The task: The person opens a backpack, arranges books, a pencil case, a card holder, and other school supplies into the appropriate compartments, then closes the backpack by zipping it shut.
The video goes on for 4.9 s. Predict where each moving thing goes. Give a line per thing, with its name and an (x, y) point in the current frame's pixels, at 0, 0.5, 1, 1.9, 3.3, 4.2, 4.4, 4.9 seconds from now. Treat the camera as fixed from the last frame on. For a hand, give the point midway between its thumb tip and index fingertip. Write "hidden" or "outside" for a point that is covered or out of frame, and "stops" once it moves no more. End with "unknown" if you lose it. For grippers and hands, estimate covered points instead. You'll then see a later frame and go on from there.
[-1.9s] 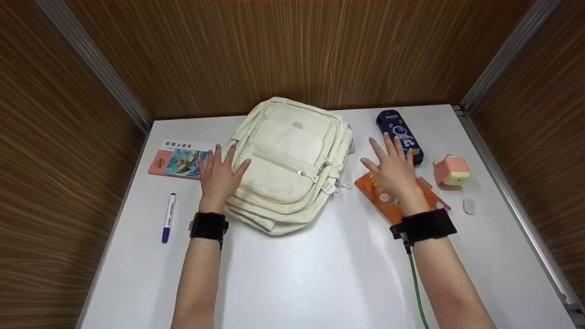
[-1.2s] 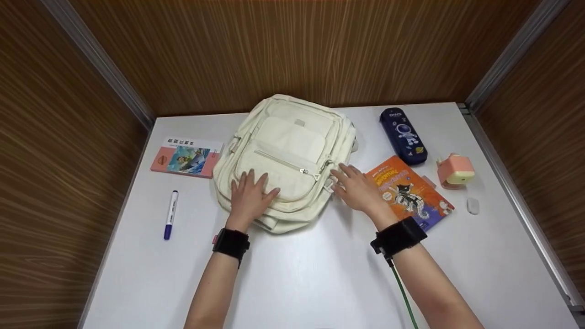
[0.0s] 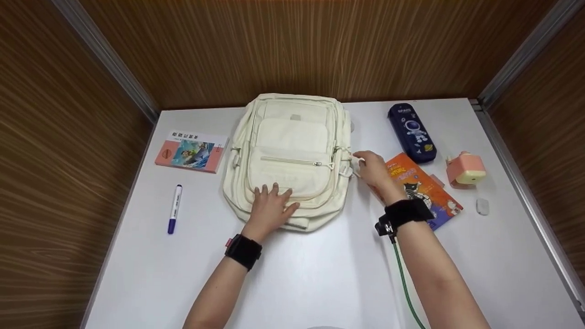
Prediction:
left hand: (300, 195) (300, 195) (300, 195) (300, 195) (311, 188) unknown
right hand: (359, 158) (356, 169) (360, 169) (361, 168) (364, 179) (364, 200) stops

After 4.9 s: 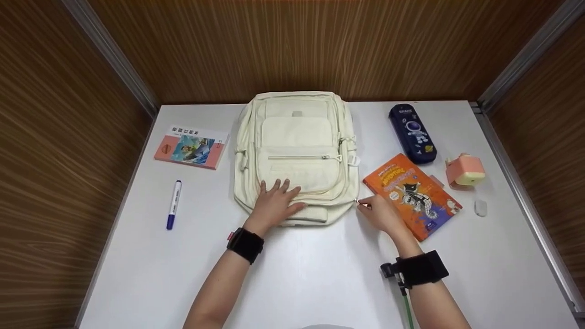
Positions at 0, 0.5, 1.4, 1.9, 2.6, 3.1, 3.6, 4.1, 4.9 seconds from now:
left hand: (308, 194) (309, 188) (307, 190) (315, 194) (326, 211) (327, 203) (314, 203) (299, 204) (298, 205)
right hand: (362, 202) (353, 206) (332, 210) (329, 210) (341, 197) (330, 184) (332, 177) (332, 182) (311, 188)

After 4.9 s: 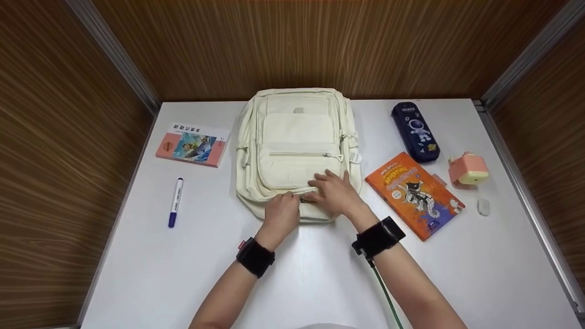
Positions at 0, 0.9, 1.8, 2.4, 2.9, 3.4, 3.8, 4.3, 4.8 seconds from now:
left hand: (301, 203) (301, 201) (279, 202) (258, 201) (258, 202) (259, 203) (256, 199) (250, 196) (238, 186)
right hand: (314, 186) (315, 187) (316, 187) (317, 187) (314, 187) (298, 189) (301, 189) stops

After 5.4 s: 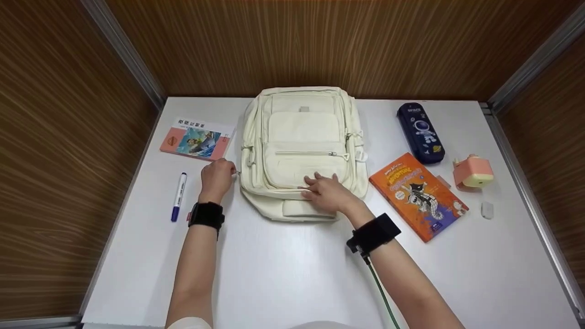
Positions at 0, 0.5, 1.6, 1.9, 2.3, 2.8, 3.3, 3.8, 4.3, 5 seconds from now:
cream backpack: (303, 154) (303, 153) (305, 154) (308, 155) (311, 158) (313, 167) (313, 167) stops
left hand: (240, 168) (238, 154) (291, 174) (300, 189) (300, 179) (296, 155) (287, 142) (286, 147) (285, 148) (278, 135)
right hand: (308, 191) (308, 191) (329, 191) (338, 183) (351, 167) (353, 145) (360, 136) (353, 132) (348, 136) (398, 155)

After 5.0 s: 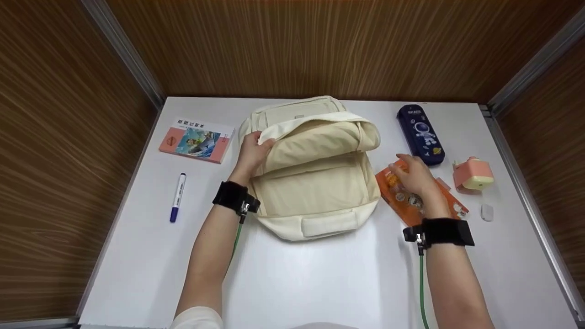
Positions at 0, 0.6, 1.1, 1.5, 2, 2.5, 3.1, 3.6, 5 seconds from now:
orange and purple book: (420, 195) (418, 195) (413, 195) (412, 195) (408, 195) (410, 190) (414, 177) (414, 165) (329, 176)
left hand: (278, 136) (274, 131) (273, 130) (273, 130) (273, 130) (271, 122) (271, 118) (271, 119) (277, 116)
right hand: (399, 157) (400, 182) (413, 184) (437, 207) (437, 208) (442, 201) (446, 174) (452, 165) (364, 177)

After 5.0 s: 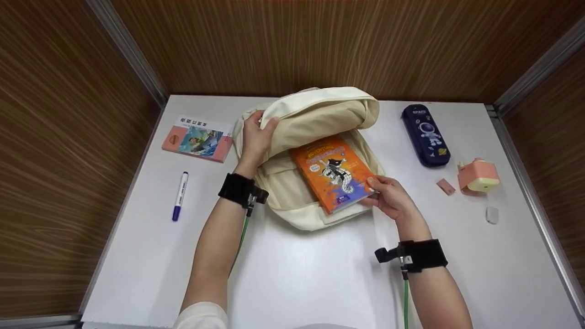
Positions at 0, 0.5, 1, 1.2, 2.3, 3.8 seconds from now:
cream backpack: (309, 157) (310, 157) (310, 157) (309, 157) (311, 159) (319, 172)
orange and purple book: (335, 174) (331, 163) (319, 158) (314, 153) (322, 173) (322, 173)
left hand: (281, 114) (281, 114) (282, 115) (282, 116) (292, 127) (289, 129)
right hand: (369, 176) (363, 170) (352, 165) (347, 159) (369, 120) (359, 133)

